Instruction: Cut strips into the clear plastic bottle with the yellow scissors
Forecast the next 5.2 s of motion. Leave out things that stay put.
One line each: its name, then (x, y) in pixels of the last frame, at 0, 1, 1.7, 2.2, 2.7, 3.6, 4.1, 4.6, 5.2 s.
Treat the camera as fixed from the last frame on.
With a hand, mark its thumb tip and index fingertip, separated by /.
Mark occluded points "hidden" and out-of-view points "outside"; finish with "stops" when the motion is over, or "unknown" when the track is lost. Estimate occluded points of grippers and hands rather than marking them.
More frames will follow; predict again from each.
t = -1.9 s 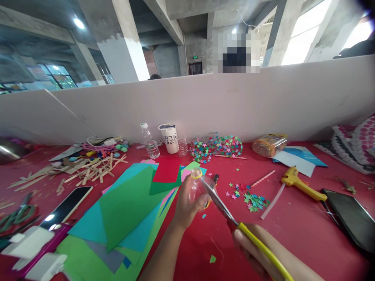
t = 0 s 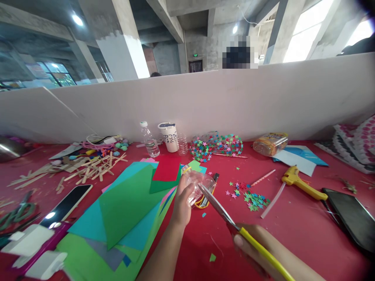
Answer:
left hand: (194, 182)/(193, 170) (192, 182)/(192, 171) (193, 183)/(191, 169) (196, 185)/(191, 168) (195, 186)/(188, 167) (205, 195)/(196, 173) (205, 196)/(195, 175) (200, 190)/(193, 173) (184, 178)/(191, 171)
right hand: (231, 233)/(249, 254) (231, 245)/(233, 254) (230, 247)/(229, 249) (234, 245)/(232, 241) (229, 248)/(226, 246) (233, 226)/(241, 250) (230, 227)/(243, 252) (234, 230)/(244, 252) (233, 245)/(240, 258)

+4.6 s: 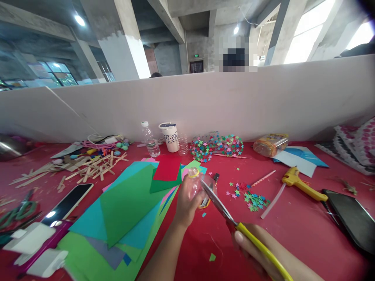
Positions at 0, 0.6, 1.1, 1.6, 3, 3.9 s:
left hand: (200, 189)/(194, 173) (185, 178)/(191, 171) (193, 183)/(193, 170) (193, 182)/(192, 169) (195, 183)/(192, 169) (202, 189)/(197, 172)
right hand: (234, 230)/(244, 252) (233, 244)/(240, 257) (232, 245)/(235, 256) (232, 250)/(232, 253) (230, 247)/(229, 247) (229, 236)/(236, 252)

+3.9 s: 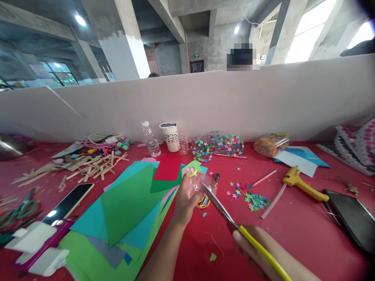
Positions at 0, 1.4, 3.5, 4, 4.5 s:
clear plastic bottle top with yellow neck ring: (199, 185) (199, 187) (225, 205) (232, 209) (230, 207)
yellow-handled scissors: (238, 227) (239, 227) (250, 202) (252, 200) hidden
left hand: (202, 188)/(197, 172) (204, 193)/(195, 171) (214, 193)/(225, 190) (221, 204)/(229, 192) (218, 200)/(227, 192)
right hand: (229, 236)/(236, 252) (231, 229)/(242, 256) (236, 204)/(243, 217) (236, 207)/(234, 201) unknown

